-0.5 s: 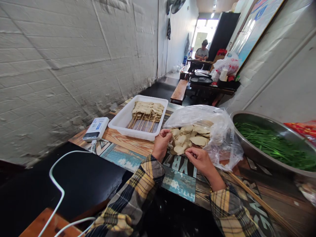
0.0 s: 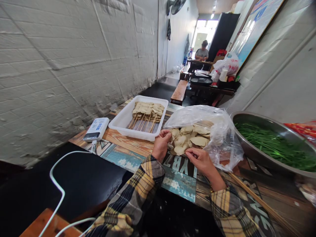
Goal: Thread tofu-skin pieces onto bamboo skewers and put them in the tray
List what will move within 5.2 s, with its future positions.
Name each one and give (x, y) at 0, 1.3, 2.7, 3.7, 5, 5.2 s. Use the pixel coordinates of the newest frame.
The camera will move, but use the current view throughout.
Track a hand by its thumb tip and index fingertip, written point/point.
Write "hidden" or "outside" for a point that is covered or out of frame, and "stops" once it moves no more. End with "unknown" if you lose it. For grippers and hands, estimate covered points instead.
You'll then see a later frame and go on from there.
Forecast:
left hand: (173, 134)/(170, 133) (177, 135)/(174, 133) (177, 134)/(177, 134) (180, 134)/(181, 133) (174, 130)/(173, 131) (175, 131)/(174, 132)

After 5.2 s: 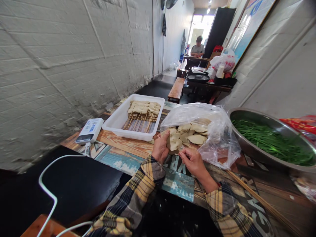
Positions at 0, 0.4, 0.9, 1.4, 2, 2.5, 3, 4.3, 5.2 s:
bamboo skewer loaded with tofu skin: (175, 143) (177, 143) (179, 143) (184, 144) (183, 146) (179, 152) (175, 153) stops
left hand: (171, 131)/(171, 131) (175, 132)/(175, 134) (178, 134)/(178, 135) (168, 131)/(169, 132) (172, 149)/(173, 149) (167, 140)/(164, 137) (166, 138)/(164, 136) (166, 140)/(164, 137) (166, 139)/(164, 140)
right hand: (180, 152)/(181, 159) (181, 152)/(181, 158) (183, 150)/(183, 157) (191, 148)/(189, 153) (191, 150)/(189, 155) (187, 161)/(186, 167) (183, 162)/(181, 169) stops

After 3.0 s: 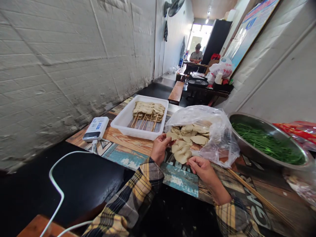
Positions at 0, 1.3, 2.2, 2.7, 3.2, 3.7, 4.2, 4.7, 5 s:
bamboo skewer loaded with tofu skin: (181, 151) (181, 152) (181, 151) (181, 151) (180, 150) (182, 148) (181, 148) (182, 148) (178, 145)
left hand: (173, 137)/(170, 135) (173, 139)/(170, 136) (173, 138)/(170, 139) (173, 139)/(172, 138) (175, 139)/(173, 139) (177, 140)/(175, 142) (176, 139)/(174, 140) (182, 145)/(181, 140) (177, 141)/(175, 135)

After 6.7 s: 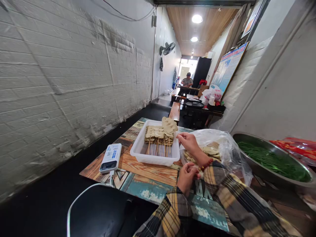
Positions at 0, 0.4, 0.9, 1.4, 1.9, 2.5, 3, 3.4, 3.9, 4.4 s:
bunch of bare bamboo skewers: (304, 217) (304, 217) (304, 217) (304, 217) outside (286, 205) (240, 184) (236, 180) (233, 178) (282, 203)
left hand: (198, 167)/(195, 165) (199, 168)/(198, 167) (199, 166)/(196, 165) (202, 165)/(198, 162) (203, 168)/(199, 165) (203, 168)/(200, 166) (204, 171)/(203, 171) (206, 174)/(207, 178) (195, 164)/(195, 168) (190, 161)/(188, 164)
right hand: (178, 136)/(176, 140) (171, 138)/(170, 138) (198, 149)/(195, 151) (274, 184)/(268, 185) (254, 194)/(251, 193) (235, 182)/(227, 179) (212, 176)/(214, 181) (209, 177)/(212, 181) (221, 173)/(223, 178) (245, 180)/(242, 179)

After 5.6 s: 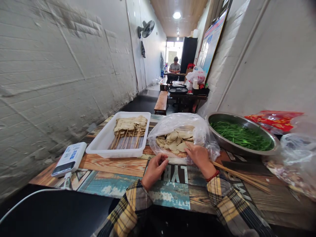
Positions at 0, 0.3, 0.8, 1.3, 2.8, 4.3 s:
single bamboo skewer: hidden hidden (195, 154) (194, 157) (197, 163) (201, 161)
oval tofu-skin piece: (182, 147) (182, 147) (183, 148) (183, 147) (180, 146) (174, 144)
left hand: (169, 160)/(168, 160) (168, 160)/(167, 158) (175, 143)/(176, 145) (176, 145)/(176, 146) (180, 144)/(181, 144) (175, 143)/(174, 144)
right hand: (186, 149)/(186, 143) (187, 150)/(187, 144) (189, 146)/(189, 148) (187, 152)/(187, 147) (184, 146)/(184, 151) (189, 143)/(190, 149)

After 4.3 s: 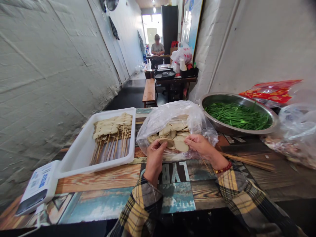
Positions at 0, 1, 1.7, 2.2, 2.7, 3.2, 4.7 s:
single bamboo skewer: (200, 157) (187, 152) (185, 166) (187, 167) (188, 167) (189, 167) (187, 165)
left hand: (168, 142)/(167, 143) (164, 141)/(160, 139) (163, 141)/(160, 139) (164, 141)/(161, 139) (165, 142)/(163, 140) (168, 144)/(166, 142) (163, 142)/(161, 143)
right hand: (184, 139)/(186, 144) (180, 147)/(174, 140) (175, 156)/(167, 152) (175, 155)/(167, 148) stops

